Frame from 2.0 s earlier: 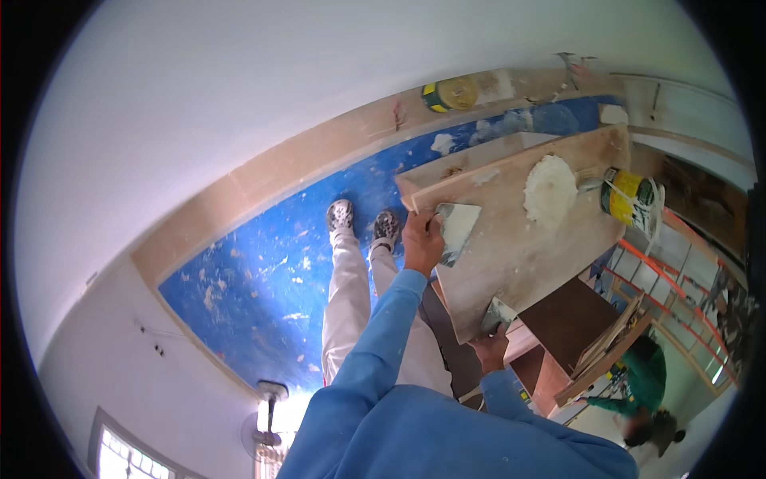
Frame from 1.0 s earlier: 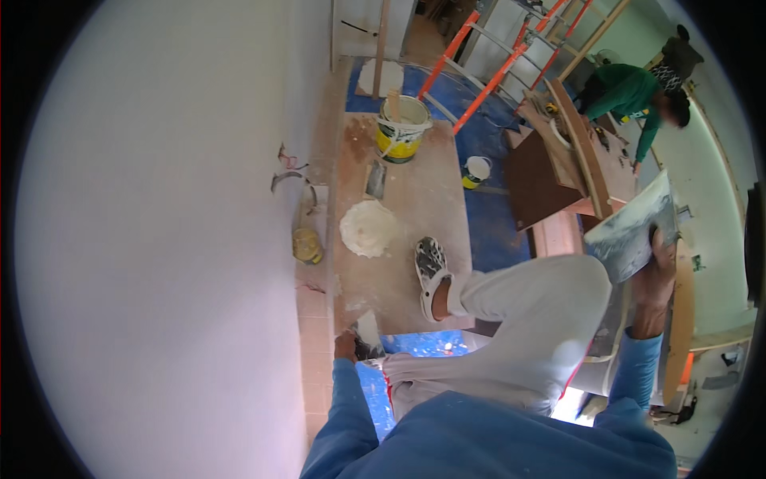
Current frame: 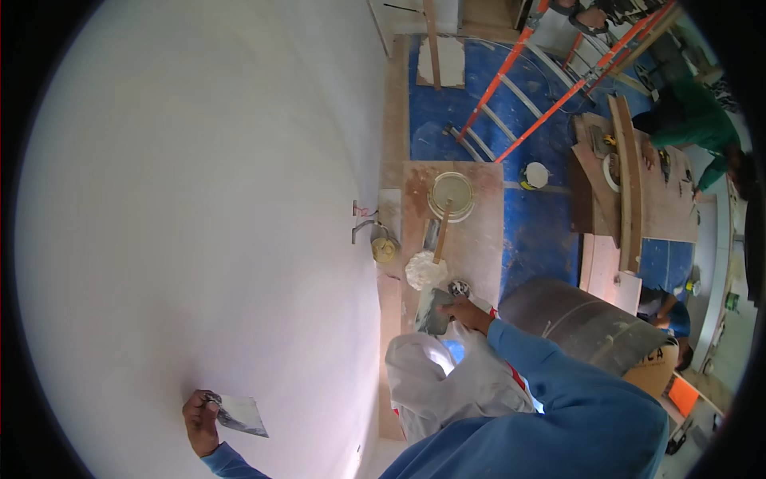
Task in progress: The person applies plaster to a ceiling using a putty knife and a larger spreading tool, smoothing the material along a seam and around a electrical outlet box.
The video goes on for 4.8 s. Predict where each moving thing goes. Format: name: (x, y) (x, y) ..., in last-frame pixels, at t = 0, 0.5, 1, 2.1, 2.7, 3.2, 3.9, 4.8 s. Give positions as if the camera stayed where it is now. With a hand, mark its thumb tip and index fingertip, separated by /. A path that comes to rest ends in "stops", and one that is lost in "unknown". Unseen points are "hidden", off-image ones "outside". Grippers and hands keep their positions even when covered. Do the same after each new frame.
plaster-loaded steel scraper blade: (239, 416) (252, 404) (260, 383) (286, 303) (125, 325) (103, 325) (172, 284) (194, 297)
dark steel scraper blade: (434, 311) (496, 260) (503, 241) (361, 198) (94, 272) (284, 203) (224, 250) (137, 223)
left hand: (214, 405)/(214, 404) (234, 394)/(239, 388) (236, 372)/(241, 366) (282, 342)/(278, 323) (127, 362)/(119, 325) (106, 379)/(103, 335) (203, 359)/(151, 306) (197, 342)/(193, 315)
right hand: (438, 310)/(438, 313) (510, 271)/(507, 272) (514, 235)/(511, 237) (357, 177)/(353, 183) (131, 267)/(54, 268) (267, 233)/(231, 225) (203, 231)/(204, 236) (163, 234)/(124, 231)

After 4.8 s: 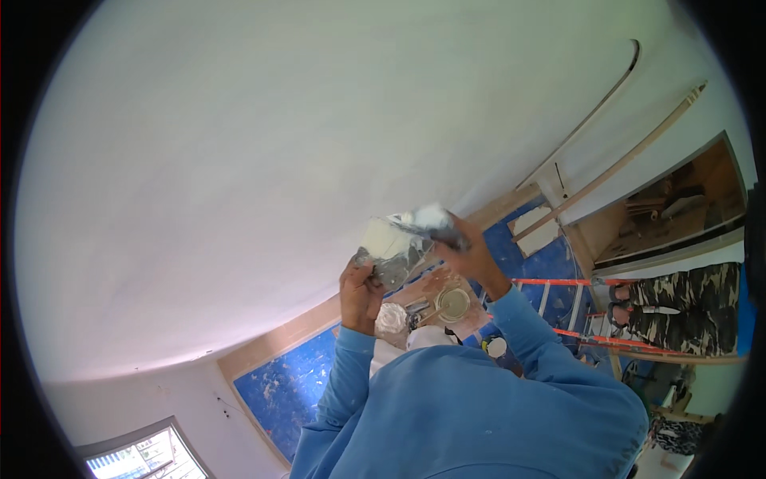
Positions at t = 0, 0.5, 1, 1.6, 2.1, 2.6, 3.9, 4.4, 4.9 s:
plaster-loaded steel scraper blade: (390, 249) (400, 269) (369, 347) (385, 367) (395, 369) (401, 370) (423, 331) (436, 299) (443, 291)
dark steel scraper blade: (433, 225) (423, 257) (454, 347) (448, 343) (461, 324) (465, 302) (460, 303) (492, 310) (508, 330)
long wooden stirring stick: (438, 311) (438, 311) (438, 311) (438, 311) (449, 298) (437, 291) (467, 274) (484, 269) (488, 288)
yellow plaster bucket: (452, 303) (452, 303) (452, 303) (452, 303) (453, 300) (453, 285) (449, 279) stops
left hand: (368, 262)/(372, 247) (374, 269)/(377, 252) (355, 345)/(359, 339) (375, 359)/(380, 357) (385, 362)/(388, 360) (389, 367)/(391, 363) (411, 330)/(412, 328) (429, 299)/(430, 297) (437, 291)/(439, 289)
right hand: (437, 244)/(425, 216) (433, 279)/(422, 253) (460, 330)/(457, 334) (447, 326)/(443, 331) (468, 309)/(461, 308) (468, 288)/(466, 291) (460, 281)/(460, 282) (496, 287)/(492, 290) (517, 310)/(511, 312)

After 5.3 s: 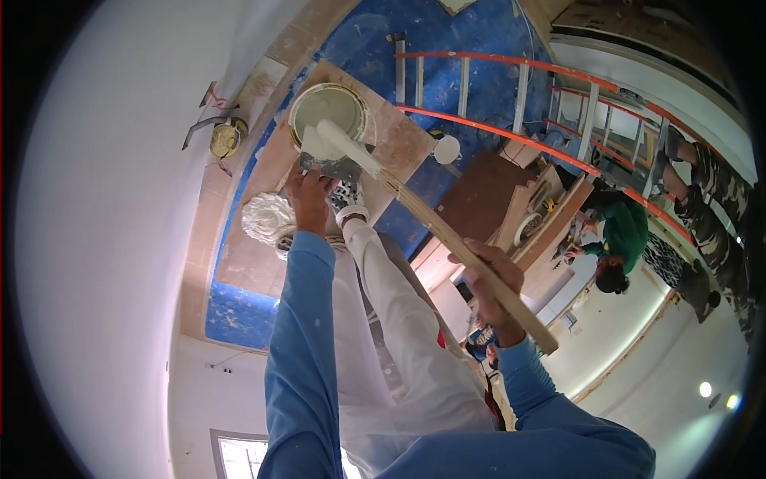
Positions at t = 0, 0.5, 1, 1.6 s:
plaster-loaded steel scraper blade: (328, 152) (339, 150) (334, 152) (319, 169)
dark steel scraper blade: (475, 314) (435, 305) (391, 221) hidden
long wooden stirring stick: (433, 228) (433, 233) (414, 169) (416, 121)
left hand: (315, 164)/(316, 152) (316, 164)/(318, 154) (308, 152)/(314, 142) (283, 201)/(302, 186)
right hand: (470, 270)/(471, 244) (449, 244)/(443, 231) (398, 155)/(399, 152) (441, 133)/(430, 134)

